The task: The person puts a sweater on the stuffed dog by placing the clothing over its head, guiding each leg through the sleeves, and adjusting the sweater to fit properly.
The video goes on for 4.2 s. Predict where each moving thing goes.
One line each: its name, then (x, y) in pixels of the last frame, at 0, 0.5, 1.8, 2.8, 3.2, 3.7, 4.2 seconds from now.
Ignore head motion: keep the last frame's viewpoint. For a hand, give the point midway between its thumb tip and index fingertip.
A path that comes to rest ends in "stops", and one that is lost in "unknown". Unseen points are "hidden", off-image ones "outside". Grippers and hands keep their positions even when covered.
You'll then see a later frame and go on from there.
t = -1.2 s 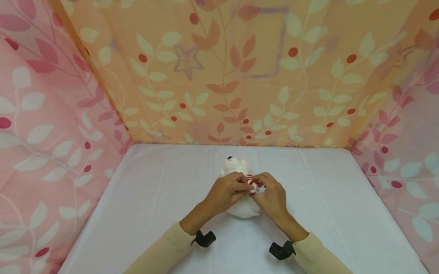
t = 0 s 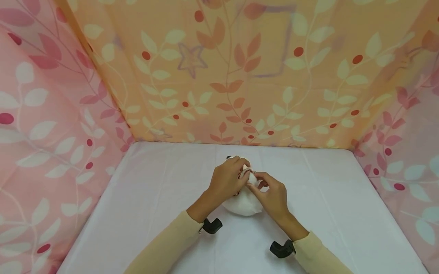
left hand: (249, 171) (255, 172) (252, 189) (247, 170) (244, 171) (243, 182) (243, 183)
right hand: (249, 181) (251, 182) (260, 179) (253, 179) (252, 178) (256, 183) (255, 182)

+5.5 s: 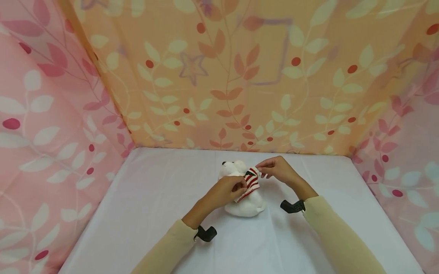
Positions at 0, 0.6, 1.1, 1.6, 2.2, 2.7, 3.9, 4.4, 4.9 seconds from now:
red and white striped sweater: (250, 183) (247, 182) (246, 183) (244, 184) (246, 184) (246, 184) (245, 184) (245, 185) (241, 187)
left hand: (245, 192) (241, 183) (243, 183) (243, 183) (245, 193) (244, 194) (244, 194) (242, 194) (239, 190)
right hand: (257, 170) (254, 174) (252, 179) (249, 184) (254, 187) (253, 190) (251, 196) (255, 198) (253, 171)

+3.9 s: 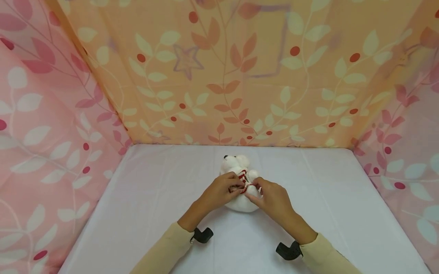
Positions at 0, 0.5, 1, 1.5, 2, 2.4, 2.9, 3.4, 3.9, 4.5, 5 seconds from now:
red and white striped sweater: (244, 181) (243, 182) (239, 183) (241, 182) (244, 187) (247, 185) (247, 181) (245, 183) (246, 185) (248, 184) (249, 189)
left hand: (243, 191) (241, 191) (238, 187) (226, 177) (232, 182) (234, 178) (233, 173) (229, 184) (226, 196) (234, 196) (218, 200)
right hand: (250, 193) (254, 195) (252, 167) (247, 173) (253, 178) (257, 178) (257, 174) (258, 179) (263, 202) (264, 204) (273, 207)

